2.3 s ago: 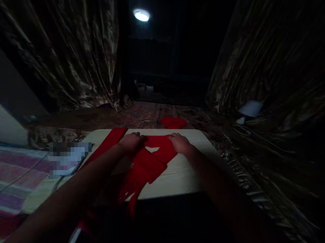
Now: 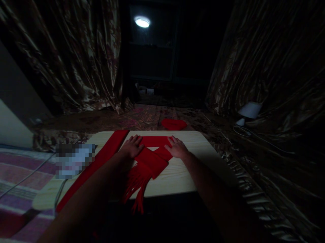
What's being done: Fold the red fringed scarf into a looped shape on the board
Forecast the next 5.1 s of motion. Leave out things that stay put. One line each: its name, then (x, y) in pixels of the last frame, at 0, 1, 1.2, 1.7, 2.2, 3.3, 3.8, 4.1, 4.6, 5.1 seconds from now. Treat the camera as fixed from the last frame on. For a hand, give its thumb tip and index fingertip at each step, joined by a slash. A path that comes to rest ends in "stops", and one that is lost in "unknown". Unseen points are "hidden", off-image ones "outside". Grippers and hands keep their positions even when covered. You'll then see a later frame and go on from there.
red fringed scarf: (151, 161) (156, 161) (154, 161) (157, 158) (157, 158) (155, 159) (155, 159) (156, 160) (156, 160) (158, 162)
right hand: (165, 146)/(169, 137) (175, 146)/(176, 136) (173, 147)/(171, 142) (165, 172)/(162, 168) (167, 165)/(169, 156) (162, 162)/(163, 158) (157, 182)/(155, 182) (153, 184)/(153, 183) (158, 186)/(156, 184) (176, 160)/(172, 161)

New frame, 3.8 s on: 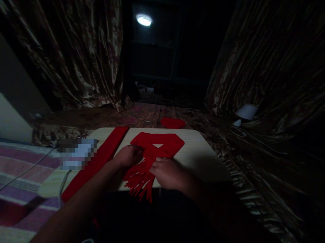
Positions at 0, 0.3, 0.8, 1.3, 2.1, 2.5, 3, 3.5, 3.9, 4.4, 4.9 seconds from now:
left hand: (142, 153)/(145, 151) (146, 151)/(144, 152) (145, 152)/(144, 154) (151, 150)/(151, 142) (150, 153)/(150, 143) (150, 153)/(149, 143) (150, 154)/(149, 144) (150, 154)/(149, 144) (150, 154)/(149, 144) (152, 143)/(150, 135) unknown
right hand: (156, 175)/(153, 175) (152, 176)/(152, 176) (157, 178)/(155, 177) (174, 156)/(170, 157) (170, 151)/(165, 147) (171, 150)/(167, 147) (169, 145)/(167, 145) (183, 133)/(181, 133) (168, 144)/(169, 137) stops

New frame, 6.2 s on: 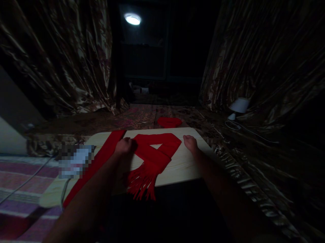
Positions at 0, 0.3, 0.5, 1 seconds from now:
right hand: (184, 136)/(183, 140) (173, 138)/(178, 141) (172, 139)/(177, 141) (176, 138)/(178, 139)

